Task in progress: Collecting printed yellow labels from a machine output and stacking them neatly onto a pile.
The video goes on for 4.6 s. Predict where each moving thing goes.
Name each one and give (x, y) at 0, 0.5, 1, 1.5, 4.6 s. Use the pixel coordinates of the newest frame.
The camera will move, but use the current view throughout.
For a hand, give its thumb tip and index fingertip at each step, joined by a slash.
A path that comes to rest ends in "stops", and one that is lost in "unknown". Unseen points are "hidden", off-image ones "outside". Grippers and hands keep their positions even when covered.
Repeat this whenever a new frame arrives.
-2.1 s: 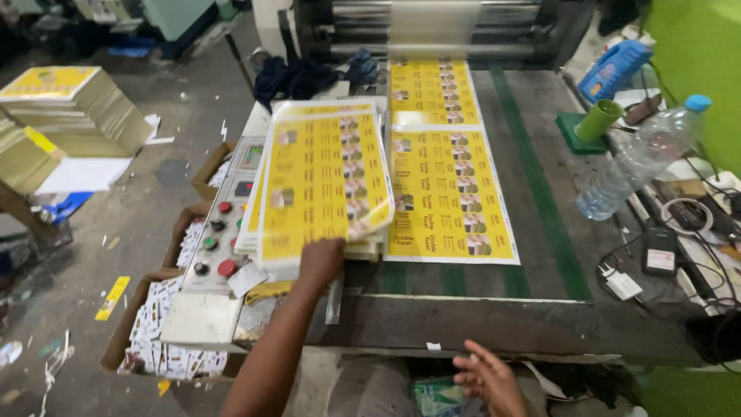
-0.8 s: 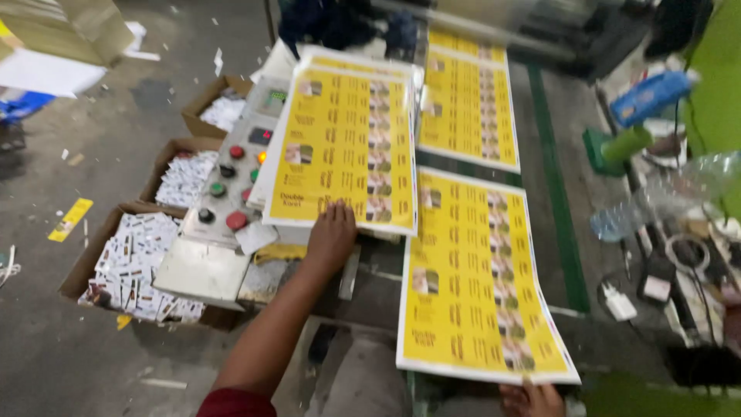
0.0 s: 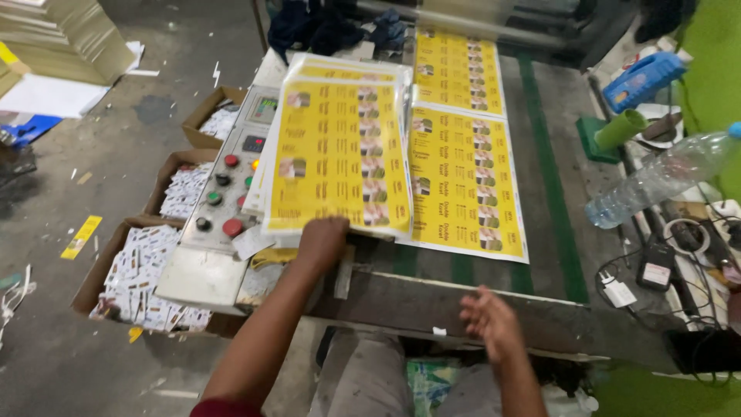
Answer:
yellow label sheet: (339, 156) (410, 251) (448, 290) (482, 285) hidden
yellow label sheet: hidden (371, 154) (368, 176) (365, 202) (451, 38)
left hand: (343, 237)/(341, 234) (451, 362)/(453, 349) (399, 238)/(398, 236) (372, 245)/(342, 202) (430, 245)/(433, 222)
right hand: (484, 301)/(480, 291) (473, 352)/(463, 342) (532, 378)/(526, 364) (559, 384)/(556, 372) (492, 265)/(479, 246)

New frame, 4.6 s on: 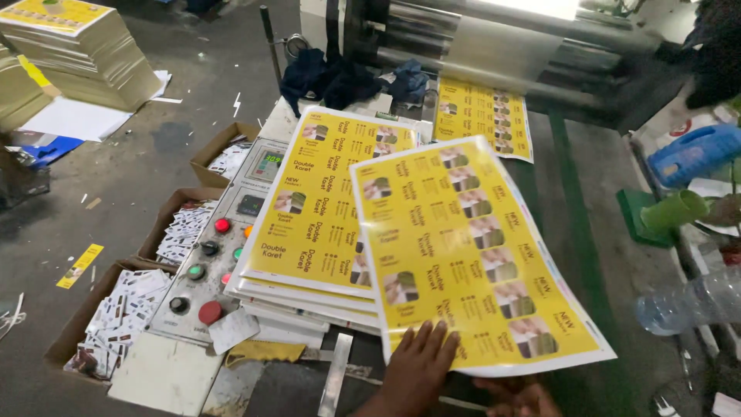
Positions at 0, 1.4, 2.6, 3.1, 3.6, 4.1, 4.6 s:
yellow label sheet: (469, 255) (598, 132) (598, 132) (598, 132) hidden hidden hidden
yellow label sheet: (324, 199) (368, 244) (493, 203) (614, 215) stops
yellow label sheet: hidden hidden (342, 234) (417, 285) (527, 343) (492, 250) (484, 170)
yellow label sheet: hidden hidden hidden (321, 195) (321, 195) (357, 229) (393, 306)
left hand: (446, 367)/(451, 337) (354, 335)/(360, 316) (327, 333)/(330, 302) (417, 397)/(427, 367) (366, 336)/(349, 296) (346, 322)/(340, 285) (387, 381)/(397, 355)
right hand: (526, 398)/(507, 359) (456, 345)/(449, 330) (502, 265)/(500, 263) (448, 389)/(439, 367) outside/(540, 414) (508, 317)/(515, 313) (456, 407)/(452, 387)

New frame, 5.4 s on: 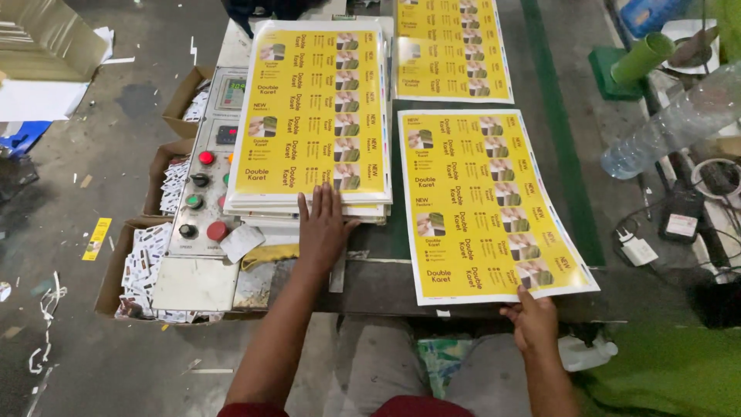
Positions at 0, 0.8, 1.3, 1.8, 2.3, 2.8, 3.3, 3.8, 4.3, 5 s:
yellow label sheet: (489, 203) (400, 162) (400, 162) (400, 162) (400, 162) (400, 162) (400, 162) hidden hidden hidden
yellow label sheet: (310, 112) (305, 144) (386, 225) (453, 259) (442, 189) (414, 84) stops
yellow label sheet: hidden hidden (188, 211) (188, 211) (263, 147) (208, 226) (304, 301) (448, 272) (432, 221) (478, 153)
yellow label sheet: hidden hidden hidden hidden hidden hidden (255, 159) (255, 159) (286, 147) (360, 225)
left hand: (359, 221)/(334, 189) (342, 221)/(338, 223) (460, 313)/(458, 304) (382, 227)/(359, 191) (349, 226)/(344, 198) (352, 236)/(348, 236) (449, 331)/(441, 320) (349, 224)/(320, 190) (320, 216)/(314, 205) (416, 300)/(417, 282)
right hand: (523, 289)/(520, 285) (498, 284)/(490, 274) (494, 298)/(493, 277) (553, 313)/(553, 317) (511, 269)/(511, 269) (517, 289)/(509, 280) (495, 297)/(487, 297) (556, 342)/(555, 334) (517, 289)/(512, 287) (472, 308)/(466, 288)

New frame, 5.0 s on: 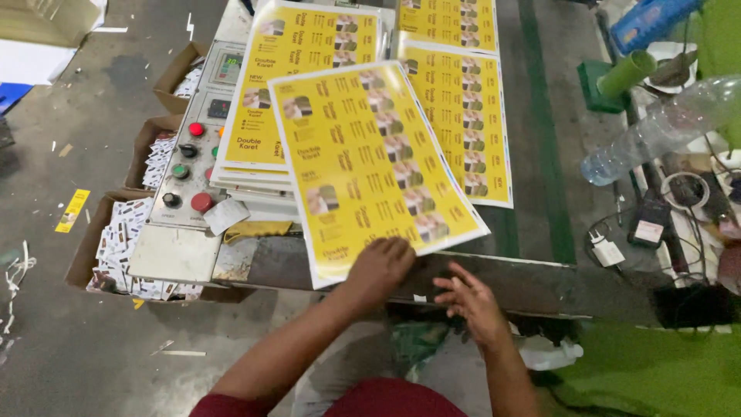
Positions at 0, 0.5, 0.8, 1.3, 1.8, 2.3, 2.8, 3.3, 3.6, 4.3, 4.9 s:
yellow label sheet: (370, 168) (486, 232) (511, 250) (497, 210) (485, 151) (488, 112) (476, 25) outside stops
yellow label sheet: (303, 64) (303, 64) (303, 64) (332, 103) (329, 87) (325, 79) (331, 58) (332, 54) (399, 34) (482, 90) (456, 8)
left hand: (406, 269)/(408, 251) (391, 216)/(387, 194) (360, 197)/(336, 164) (343, 191)/(342, 178) (338, 182)/(342, 172) (320, 201)/(325, 184) (320, 202)/(320, 185) (322, 200)/(326, 178) (406, 223)/(408, 199) (351, 187)/(324, 153) (332, 178)/(335, 162)
right hand: (457, 283)/(452, 266) (515, 313)/(516, 304) (530, 333)/(527, 326) (517, 301)/(515, 293) (512, 250)/(511, 250) (510, 228)/(509, 230) (490, 158)/(489, 157) (476, 120)/(474, 121) (430, 233)/(423, 220) (500, 207)/(500, 202) (494, 153)/(499, 150)

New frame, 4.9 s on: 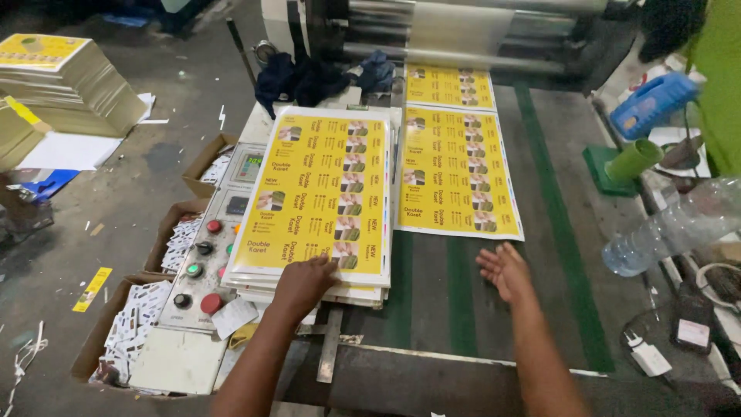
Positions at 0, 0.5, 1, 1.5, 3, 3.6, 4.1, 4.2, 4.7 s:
yellow label sheet: (318, 195) (300, 210) (308, 238) (327, 244) (456, 107) stops
yellow label sheet: hidden hidden hidden hidden (358, 214) (476, 229) (460, 170) (466, 161) (466, 161)
yellow label sheet: hidden hidden hidden hidden hidden (326, 185) (325, 201) (322, 203) (325, 218)
left hand: (334, 283)/(337, 266) (338, 302)/(325, 265) (332, 304)/(330, 306) (363, 305)/(351, 311) (346, 326)/(349, 304) (349, 303)/(328, 263) (330, 312)/(317, 271) (320, 303)/(318, 274) (321, 318)/(325, 298)
right hand: (501, 248)/(507, 242) (480, 360)/(470, 346) (405, 349)/(398, 332) (383, 333)/(384, 300) (421, 300)/(416, 269) (503, 321)/(502, 314) (488, 245)/(483, 250) (494, 256)/(494, 256) (434, 343)/(426, 331)

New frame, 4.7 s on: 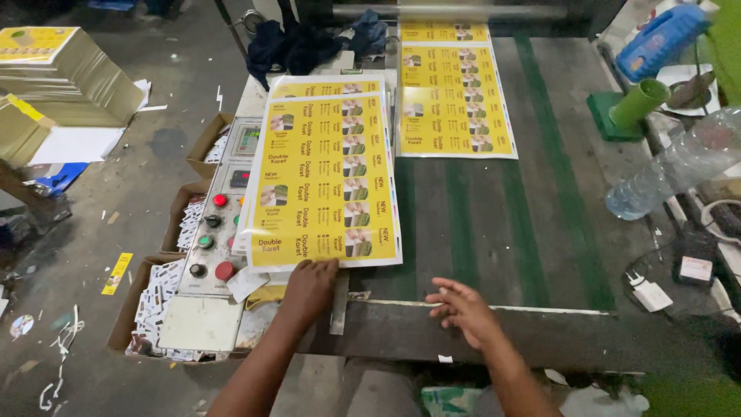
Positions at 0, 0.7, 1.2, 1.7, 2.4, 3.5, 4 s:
yellow label sheet: (324, 180) (378, 196) (466, 171) (455, 131) (438, 44) stops
yellow label sheet: hidden (310, 155) (310, 155) (334, 146) (448, 220) (451, 138) (454, 112)
yellow label sheet: hidden hidden hidden hidden (321, 190) (321, 162) (371, 196)
left hand: (331, 277)/(334, 259) (398, 288)/(402, 273) (356, 252)/(331, 217) (332, 260)/(336, 243) (423, 290)/(415, 269) (325, 252)/(325, 236) (414, 292)/(415, 272)
right hand: (443, 292)/(435, 282) (413, 261)/(410, 259) (495, 242)/(499, 241) (480, 182)/(484, 185) (512, 298)/(517, 290) (491, 194)/(496, 194) (437, 285)/(434, 271)

